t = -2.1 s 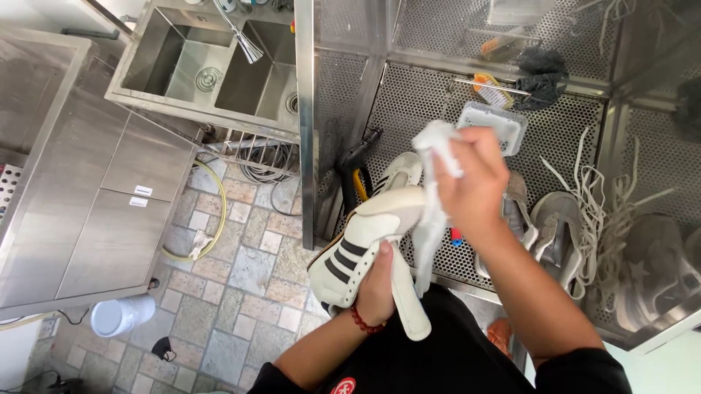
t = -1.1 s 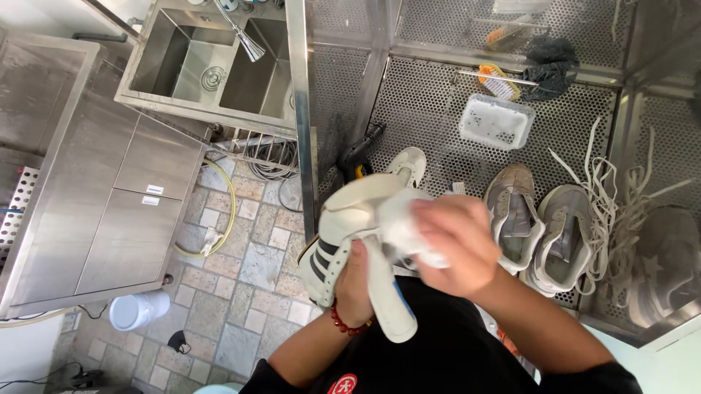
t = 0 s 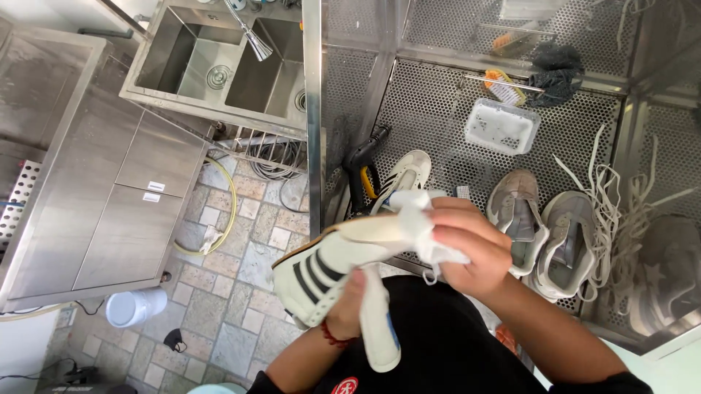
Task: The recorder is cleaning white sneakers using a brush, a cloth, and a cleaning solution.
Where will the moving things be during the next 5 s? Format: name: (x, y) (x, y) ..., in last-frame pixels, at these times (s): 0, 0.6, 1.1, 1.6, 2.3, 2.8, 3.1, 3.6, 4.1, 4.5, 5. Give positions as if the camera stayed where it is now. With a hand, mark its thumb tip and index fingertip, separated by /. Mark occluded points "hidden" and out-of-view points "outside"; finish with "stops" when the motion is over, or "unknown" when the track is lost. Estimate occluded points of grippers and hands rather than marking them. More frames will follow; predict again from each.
white sneaker with black stripes: (340, 260) (335, 256) (364, 243) (375, 254) (329, 234) (349, 217) (355, 210) (353, 209) (345, 213) (340, 226) (337, 244)
white cloth: (421, 228) (433, 234) (438, 225) (437, 250) (391, 252) (402, 246) (404, 247) (433, 238) (448, 245) stops
blue and red scrub brush: (463, 194) (463, 194) (463, 194) (463, 194) (463, 194) (463, 194) (463, 194) (463, 194) (477, 197) (521, 126) (516, 84)
left hand: (363, 279)/(379, 281) (357, 273)/(373, 243) (345, 247)/(384, 243) (333, 237)/(389, 231) (282, 220)/(356, 202) (275, 208)/(339, 183) (283, 207)/(343, 204) (274, 202)/(348, 185) (264, 214)/(333, 189) (273, 228)/(329, 198) (279, 238)/(324, 216)
right hand: (412, 250)/(420, 236) (428, 243)/(440, 219) (431, 232)/(447, 215) (433, 251)/(441, 242) (403, 268)/(401, 253) (403, 272)/(392, 260) (422, 256)/(416, 237) (433, 248)/(430, 235) (465, 218)/(480, 206) (512, 150)/(520, 136) (515, 113)/(519, 104)

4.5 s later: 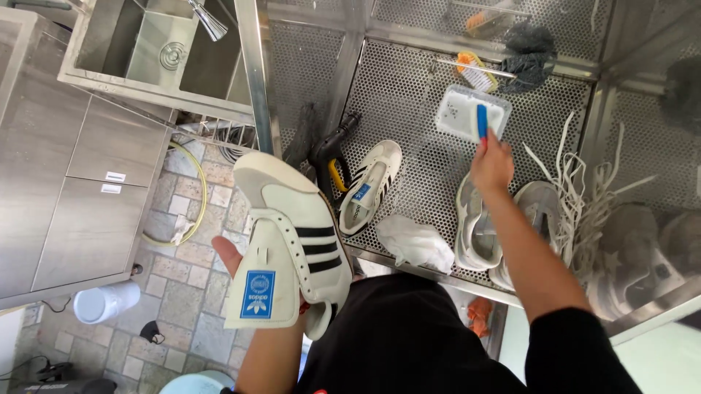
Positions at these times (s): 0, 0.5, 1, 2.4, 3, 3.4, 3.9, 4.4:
white sneaker with black stripes: (291, 241) (291, 257) (289, 255) (267, 245) (293, 226) (303, 216) (292, 209) (294, 201)
blue and red scrub brush: (482, 129) (478, 92) (489, 109) (500, 106) (329, 248) (309, 242) (333, 259) (331, 273)
left hand: (215, 247)/(277, 211) (225, 255)/(277, 227) (232, 250)/(276, 224) (187, 262)/(236, 219) (206, 231)/(272, 192) (209, 215)/(283, 184) (217, 228)/(292, 190) (188, 228)/(266, 183)
right hand: (481, 143)/(489, 128) (483, 104)/(488, 94) (492, 123)/(504, 116) (495, 117)/(513, 135) (372, 246)/(400, 229) (352, 211)/(405, 203) (356, 232)/(382, 240) (362, 228)/(380, 240)

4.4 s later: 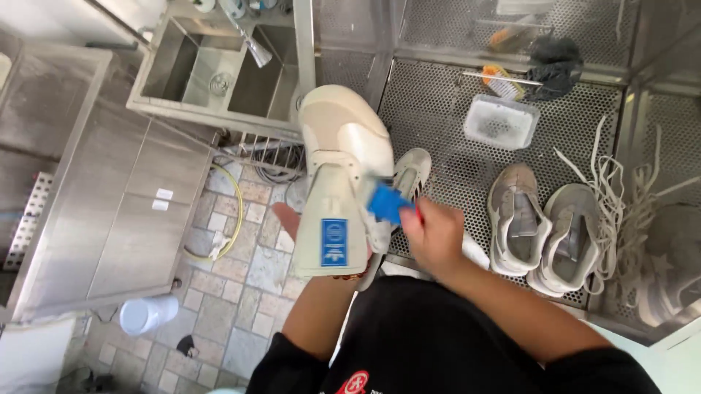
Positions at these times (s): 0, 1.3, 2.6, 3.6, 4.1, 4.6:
white sneaker with black stripes: (346, 182) (309, 167) (311, 196) (298, 183) (305, 184) (280, 203)
blue and red scrub brush: (394, 207) (392, 228) (389, 219) (378, 233) (366, 201) (392, 237)
left hand: (258, 205)/(324, 164) (232, 180)/(278, 136) (356, 234)/(368, 222) (331, 220)/(348, 243) (324, 230)/(350, 248) (313, 248)/(333, 222)
right hand: (404, 210)/(420, 222) (404, 241)/(413, 249) (396, 248)/(399, 207) (388, 245)/(387, 213) (379, 228)/(378, 197) (390, 254)/(393, 221)

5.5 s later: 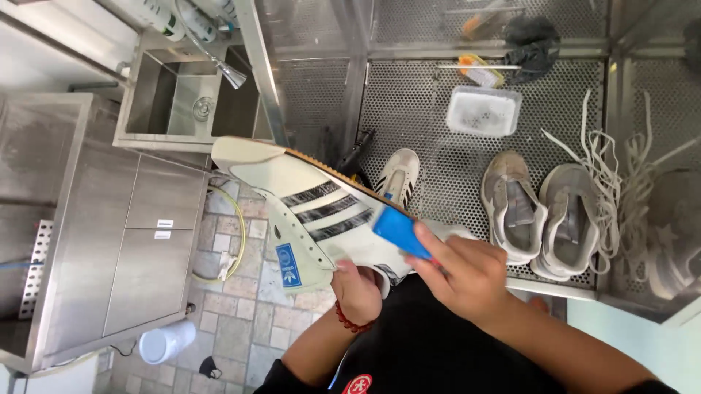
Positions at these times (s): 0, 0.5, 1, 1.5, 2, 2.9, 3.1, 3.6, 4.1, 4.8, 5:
white sneaker with black stripes: (313, 212) (380, 176) (438, 181) (435, 188) (413, 186) (374, 211) (360, 209) (370, 202) (361, 199) (364, 198) (403, 202)
blue and red scrub brush: (405, 234) (480, 237) (458, 255) (482, 206) (469, 195) (477, 226) (498, 257) (467, 224) (471, 231) (467, 242) (440, 236)
left hand: (340, 266)/(355, 250) (366, 202)/(400, 175) (389, 162)/(435, 159) (402, 188)/(433, 168) (381, 204)/(401, 182) (409, 248)/(421, 215) (414, 253)/(429, 219) (439, 252)/(453, 235) (421, 247)/(439, 225) (414, 247)/(426, 232) (423, 260)/(440, 243)
right hand: (411, 253)/(421, 217) (469, 277)/(492, 244) (459, 275)/(477, 246) (469, 238)/(493, 209) (443, 236)/(475, 199) (483, 252)/(501, 209) (497, 280)/(511, 238) (476, 253)/(496, 216) (470, 273)/(475, 232) (472, 270)/(478, 231) (449, 256)/(454, 218)

